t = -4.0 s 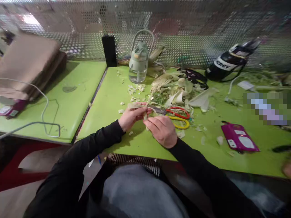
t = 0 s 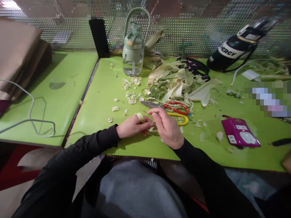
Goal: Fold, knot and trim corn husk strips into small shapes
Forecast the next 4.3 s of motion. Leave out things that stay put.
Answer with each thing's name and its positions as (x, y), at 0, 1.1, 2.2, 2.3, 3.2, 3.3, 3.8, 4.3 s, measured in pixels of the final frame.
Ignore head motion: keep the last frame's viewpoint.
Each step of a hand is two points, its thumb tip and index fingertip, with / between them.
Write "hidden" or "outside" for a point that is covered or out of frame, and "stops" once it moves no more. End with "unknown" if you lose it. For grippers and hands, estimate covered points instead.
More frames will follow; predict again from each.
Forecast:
knotted corn husk strips: (148, 119) (148, 121) (147, 118) (148, 118) (148, 116) (149, 116) (147, 112) (151, 112)
left hand: (154, 124)/(150, 128) (155, 125)/(150, 128) (148, 124)/(147, 122) (147, 124)/(147, 123) (148, 120)/(149, 118) (147, 119)/(147, 120) (151, 118)/(147, 117) (151, 118)/(145, 112)
right hand: (153, 113)/(149, 114) (153, 117)/(149, 121) (151, 118)/(150, 120) (151, 118)/(149, 121) (153, 118)/(151, 118) (155, 117)/(153, 117) (152, 117)/(150, 114) (148, 119)/(149, 112)

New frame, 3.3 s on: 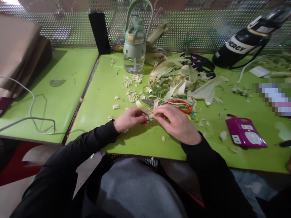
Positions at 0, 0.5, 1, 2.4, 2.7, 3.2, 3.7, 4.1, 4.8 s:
knotted corn husk strips: (150, 114) (148, 110) (152, 110) (149, 113) (145, 109) (151, 115) (151, 112) (149, 108) (150, 108)
left hand: (147, 118)/(148, 118) (152, 117)/(148, 116) (152, 117)/(146, 111) (156, 118)/(151, 113) (149, 112)/(144, 110) (155, 120)/(152, 120) (151, 116)/(151, 112) (152, 112)/(150, 108) (152, 113)/(150, 106)
right hand: (156, 115)/(154, 116) (153, 115)/(151, 113) (149, 118)/(150, 110) (152, 112)/(152, 108) (164, 109)/(163, 111) (154, 113)/(154, 116) (155, 110)/(157, 110) (144, 119)/(150, 119) (152, 114)/(153, 118)

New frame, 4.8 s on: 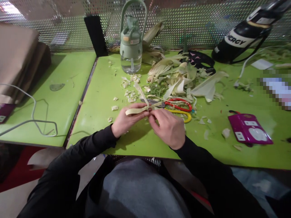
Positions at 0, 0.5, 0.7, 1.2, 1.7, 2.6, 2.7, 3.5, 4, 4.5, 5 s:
knotted corn husk strips: (149, 108) (148, 109) (147, 108) (152, 114) (151, 114) (149, 115) (149, 116) (153, 117) (150, 111) (153, 114) (150, 118)
left hand: (151, 113)/(149, 106) (150, 111)/(148, 111) (150, 113)/(149, 109) (149, 115)/(152, 112) (149, 115)/(148, 116) (151, 119)/(151, 115) (151, 119)/(151, 116) (152, 122)/(152, 118) (150, 115)/(153, 111) (151, 122)/(150, 118) (152, 122)/(153, 122)
right hand: (151, 114)/(152, 118) (148, 119)/(151, 125) (143, 120)/(148, 112) (152, 121)/(150, 118) (146, 130)/(140, 128) (153, 118)/(153, 121) (153, 118)/(153, 122) (151, 125)/(152, 130) (155, 114)/(154, 116) (150, 114)/(153, 117) (153, 115)/(152, 117)

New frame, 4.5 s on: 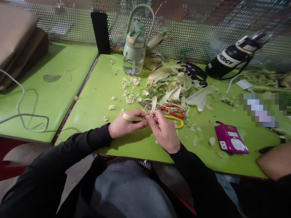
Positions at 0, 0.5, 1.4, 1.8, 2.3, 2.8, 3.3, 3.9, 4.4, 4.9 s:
knotted corn husk strips: (149, 116) (146, 121) (143, 118) (144, 111) (143, 116) (144, 118) (146, 118) (150, 112) (146, 114) (142, 114)
left hand: (146, 124)/(146, 120) (148, 124)/(148, 124) (144, 120)/(143, 119) (145, 115)/(145, 110) (143, 118)/(143, 115) (145, 121)/(145, 118) (145, 121)/(147, 121) (142, 115)/(149, 111) (145, 112)/(149, 109) (145, 114)/(145, 111)
right hand: (147, 116)/(149, 120) (149, 118)/(149, 119) (148, 118)/(150, 125) (143, 118)/(147, 124) (139, 125)/(142, 132) (147, 113)/(146, 115) (149, 112)/(149, 116) (151, 107)/(153, 114) (148, 112)/(149, 117) (140, 122)/(138, 122)

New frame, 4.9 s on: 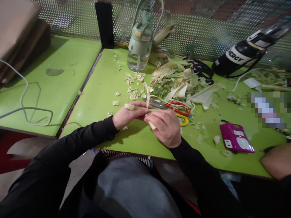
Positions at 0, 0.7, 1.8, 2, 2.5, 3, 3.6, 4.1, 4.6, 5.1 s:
knotted corn husk strips: (148, 111) (148, 101) (146, 107) (147, 104) (148, 104) (143, 102) (149, 109) (144, 103) (147, 113) (149, 112)
left hand: (151, 110)/(151, 108) (146, 104)/(152, 97) (148, 107)/(146, 105) (146, 107)/(149, 103) (145, 104)/(147, 102) (143, 101)/(143, 103) (151, 114)/(149, 109) (143, 103)/(142, 101) (149, 121)/(149, 118) (150, 114)/(149, 111)
right hand: (146, 119)/(144, 118) (161, 126)/(154, 120) (149, 116)/(152, 121) (155, 110)/(157, 114) (168, 101)/(168, 99) (155, 108)/(157, 104) (153, 109)/(152, 109) (150, 114)/(151, 114) (149, 111)/(152, 114) (153, 111)/(154, 113)

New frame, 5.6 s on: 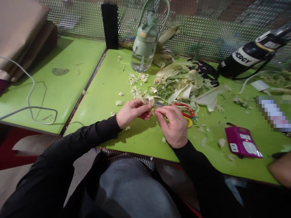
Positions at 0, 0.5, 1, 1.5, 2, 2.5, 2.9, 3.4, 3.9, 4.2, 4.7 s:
knotted corn husk strips: (151, 107) (152, 111) (150, 110) (150, 115) (150, 115) (151, 116) (151, 118) (151, 118) stops
left hand: (151, 106)/(150, 108) (152, 111)/(151, 114) (153, 119)/(152, 119) (152, 117)/(153, 123) (150, 115)/(151, 120) (151, 119)/(154, 120) (153, 122)/(154, 124) (151, 123)/(153, 123) (154, 123)/(156, 121) (152, 125)/(157, 119) (154, 126)/(156, 123)
right hand: (156, 112)/(154, 111) (155, 112)/(153, 110) (153, 114)/(149, 112) (152, 115)/(150, 113) (152, 118)/(149, 118) (154, 117)/(153, 118) (155, 119)/(152, 120) (154, 119)/(156, 121) (157, 118)/(158, 119) (159, 119)/(159, 121) (157, 121)/(157, 123)

